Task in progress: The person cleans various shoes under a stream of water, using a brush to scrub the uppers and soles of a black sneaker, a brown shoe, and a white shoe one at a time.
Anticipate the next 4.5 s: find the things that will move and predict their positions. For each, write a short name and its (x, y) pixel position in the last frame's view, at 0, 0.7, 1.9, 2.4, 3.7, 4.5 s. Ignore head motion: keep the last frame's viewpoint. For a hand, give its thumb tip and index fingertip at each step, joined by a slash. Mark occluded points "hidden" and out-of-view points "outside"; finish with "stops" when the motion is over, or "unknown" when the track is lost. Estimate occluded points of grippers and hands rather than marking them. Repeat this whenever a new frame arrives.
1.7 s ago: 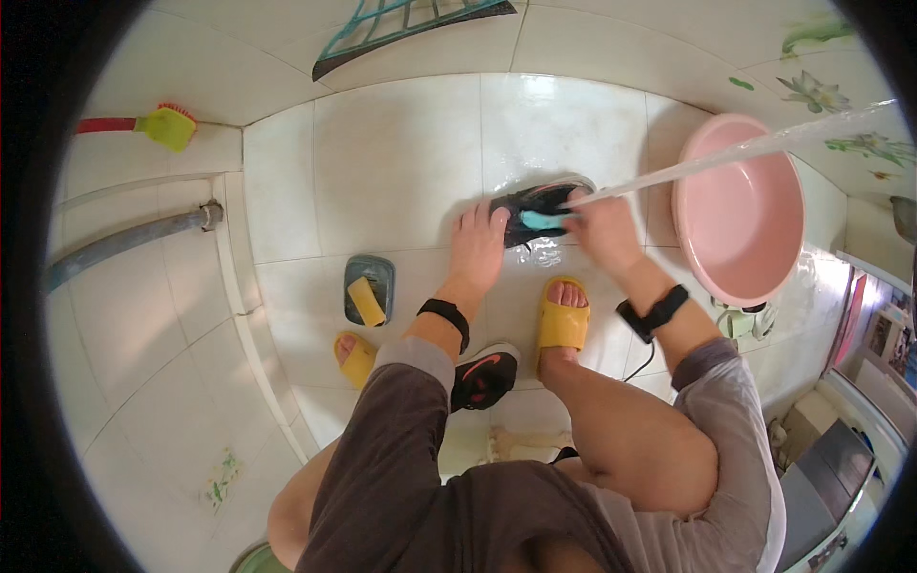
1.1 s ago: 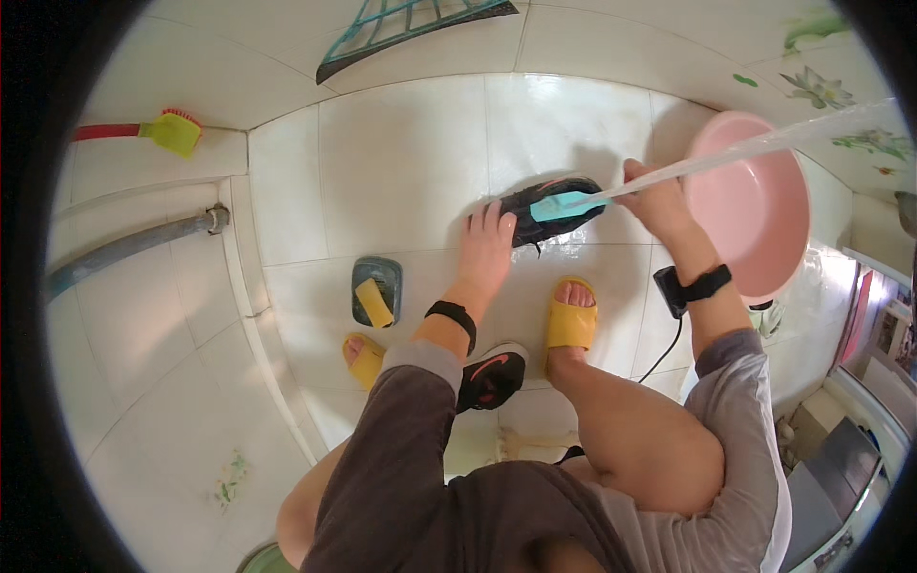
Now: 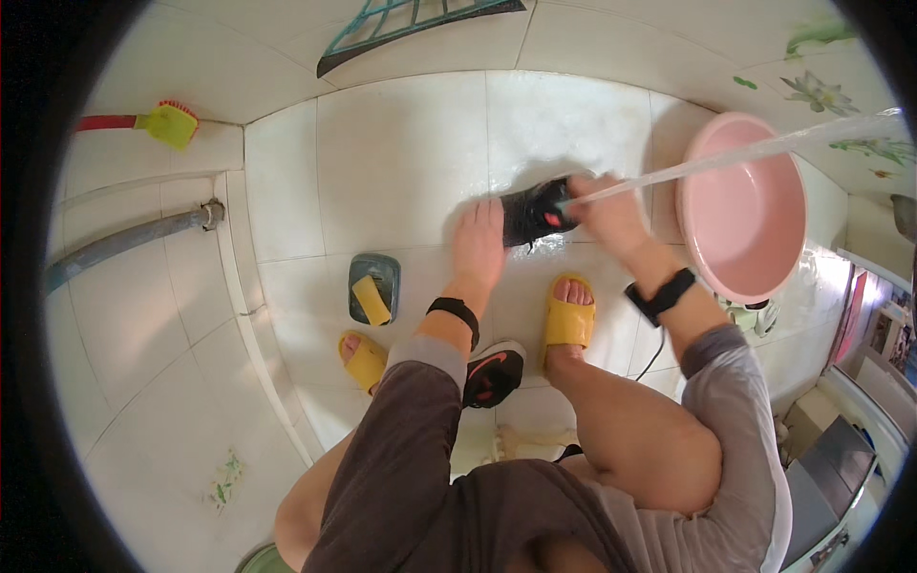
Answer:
teal scrub brush: (566, 208) hidden (575, 215) (568, 218) (600, 199) (590, 215)
right hand: (579, 205)/(578, 196) (564, 207)/(571, 198) (591, 208)/(592, 196) (576, 217)/(576, 205) (623, 205)/(627, 192) (631, 229)/(632, 229)

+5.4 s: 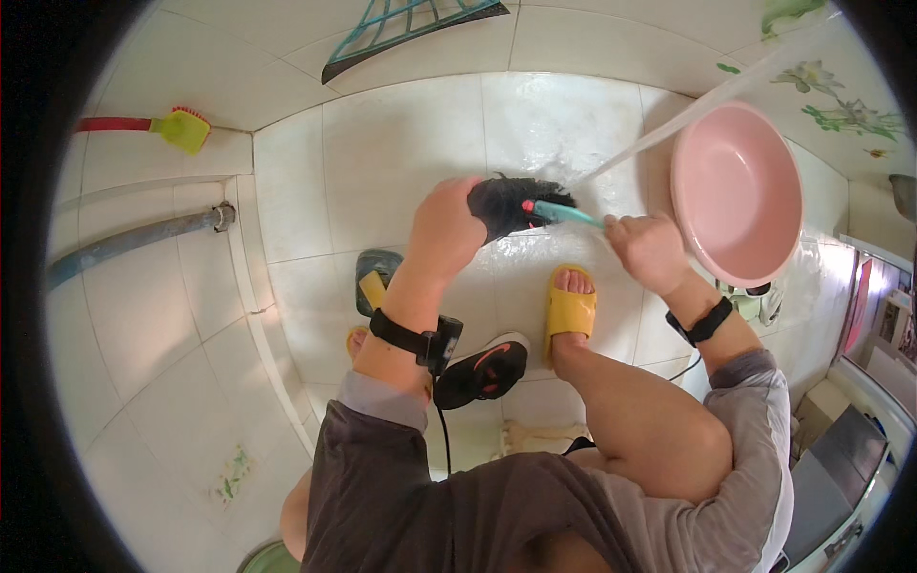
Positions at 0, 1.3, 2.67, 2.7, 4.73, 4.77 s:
black sneaker with coral swoosh: (513, 205) (526, 224) (501, 223) (503, 222) (550, 182) (548, 177)
teal scrub brush: (576, 216) (584, 240) (584, 218) (580, 220) (631, 250) (635, 246)
left hand: (479, 207)/(485, 183) (483, 233)/(493, 202) (463, 235)/(467, 203) (461, 238)/(465, 206) (533, 178)/(537, 171) (543, 171)/(547, 165)
right hand: (621, 236)/(617, 221) (594, 257)/(600, 261) (615, 232)/(628, 232) (611, 235)/(623, 233) (659, 284)/(660, 281) (662, 282)/(663, 280)

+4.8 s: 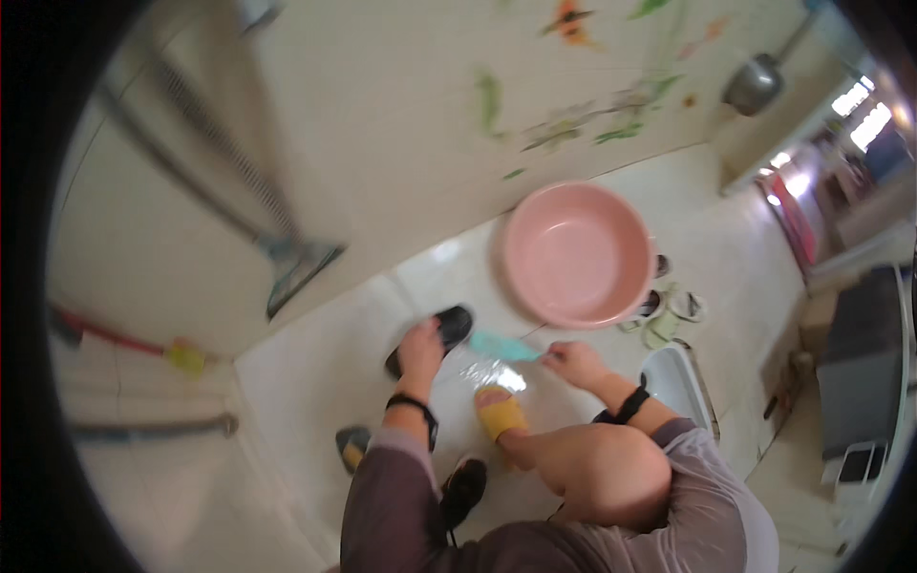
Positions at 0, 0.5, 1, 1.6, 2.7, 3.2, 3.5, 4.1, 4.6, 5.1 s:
black sneaker with coral swoosh: (437, 335) (434, 347) (429, 350) (436, 350) stops
teal scrub brush: (513, 350) (478, 330) (451, 337) (458, 327) (453, 333) hidden hidden hidden (454, 341) (458, 346)
left hand: (431, 333)/(434, 327) (425, 351)/(432, 344) (440, 383)/(419, 344) (424, 384)/(397, 351) (430, 380)/(408, 352) (426, 383)/(406, 358) (424, 386)/(404, 361) (422, 383)/(404, 360) (426, 376)/(409, 355) (442, 361)/(433, 363)
right hand: (545, 362)/(552, 359) (509, 327)/(507, 324) (464, 326)/(460, 321) (468, 316)/(471, 312) (454, 324)/(454, 321) (457, 329)/(454, 326) (445, 337)/(445, 334) (454, 332)/(452, 329) (460, 337)/(459, 331) (477, 335)/(474, 328)

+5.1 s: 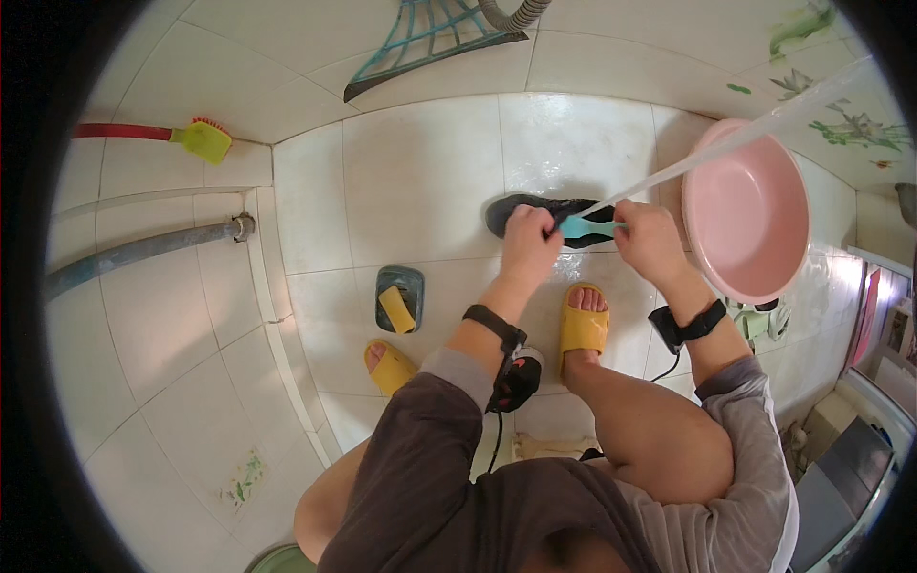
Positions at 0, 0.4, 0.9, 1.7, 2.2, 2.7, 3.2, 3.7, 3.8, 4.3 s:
teal scrub brush: (593, 228) (592, 220) (560, 230) (562, 228) (592, 206) (559, 227) (598, 224) (569, 230) (575, 218) (628, 213)
left hand: (557, 232)/(545, 229) (541, 221)/(531, 219) (535, 221)/(526, 220) (531, 227)/(520, 228) (538, 229)/(527, 229) (532, 228)/(521, 228) (536, 229)/(527, 232) (536, 230)/(525, 235) (534, 230)/(524, 235) (542, 233)/(533, 238)
right hand: (623, 229)/(624, 219) (618, 225)/(621, 214) (584, 236)/(579, 218) (587, 228)/(592, 217) (607, 210)/(609, 199) (588, 226)/(582, 212) (622, 222)/(609, 210) (600, 226)/(592, 220) (610, 222)/(604, 216) (658, 226)/(656, 227)

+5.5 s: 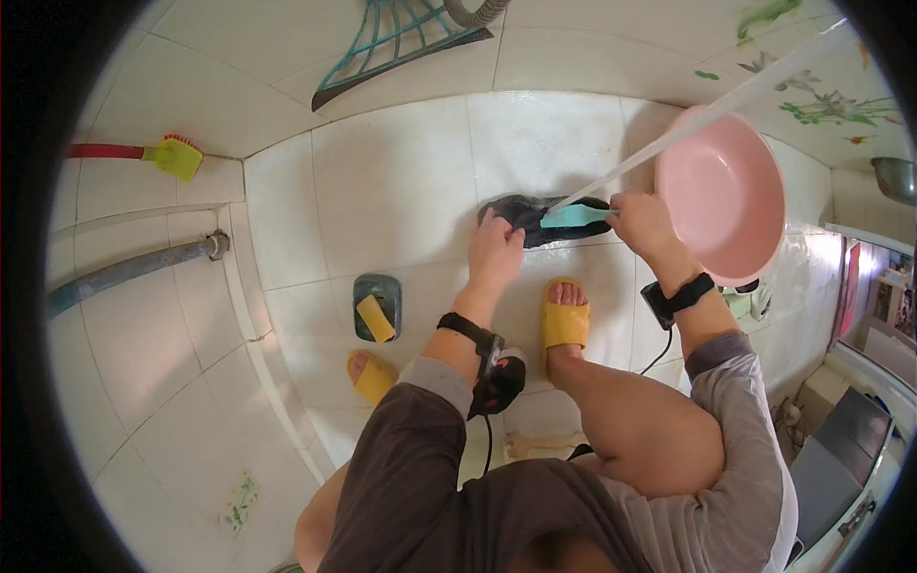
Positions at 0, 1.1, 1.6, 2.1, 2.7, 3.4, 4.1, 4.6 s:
black sneaker with coral swoosh: (542, 222) (547, 242) (546, 242) (536, 258) (521, 255) (507, 247) (533, 257) (516, 254)
teal scrub brush: (583, 215) (600, 267) (551, 222) (555, 219) (557, 216) (537, 223) (559, 195) (558, 204)
left hand: (521, 232)/(511, 239) (542, 242)/(506, 219) (547, 248)/(534, 218) (506, 256)/(534, 251) (481, 257)/(520, 246) (481, 251)/(519, 233) (499, 250)/(535, 237) (488, 252)/(517, 248)
right hand: (605, 221)/(608, 216) (566, 226)/(570, 248) (589, 247)/(574, 220) (585, 245)/(570, 224) (577, 255)/(568, 230) (570, 258)/(561, 234) (588, 226)/(579, 206) (581, 229)/(575, 208)

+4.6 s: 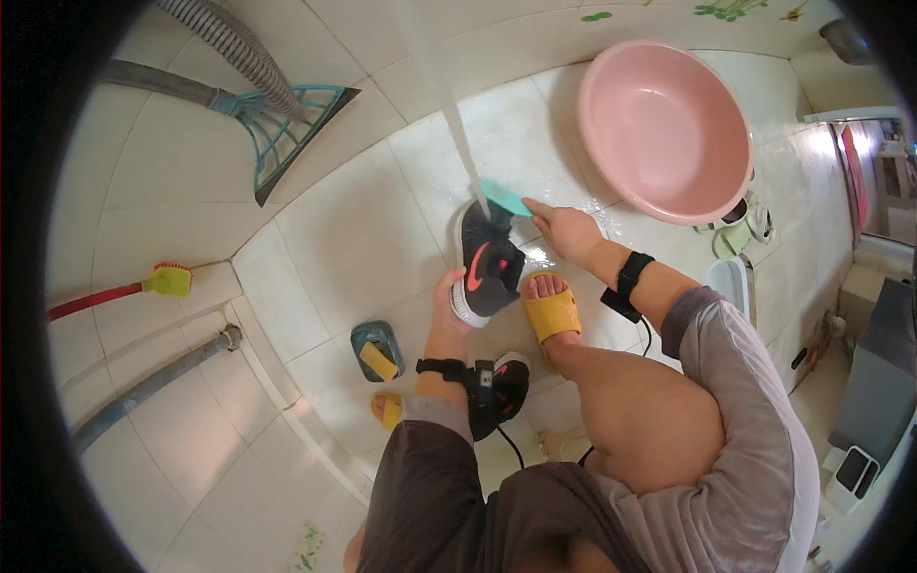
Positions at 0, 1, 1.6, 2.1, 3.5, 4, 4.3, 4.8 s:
black sneaker with coral swoosh: (487, 262) (472, 211) (487, 193) (487, 202) (488, 184) (487, 224) (500, 227) (465, 204)
teal scrub brush: (512, 202) (495, 220) (507, 223) (509, 193) (495, 191) (505, 193) (513, 176) (510, 214)
left hand: (459, 268)/(487, 255) (488, 246)/(463, 216) (492, 228)/(471, 202) (490, 231)/(462, 208) (468, 186)/(476, 176) (468, 207)/(482, 199) (484, 210)/(499, 205) (439, 197)/(447, 191)
right hand: (540, 218)/(530, 200) (530, 234)/(518, 214) (540, 238)/(530, 218) (541, 219)/(532, 201) (552, 231)/(532, 193) (544, 221)/(529, 193) (547, 209)/(533, 184) (544, 251)/(530, 212)

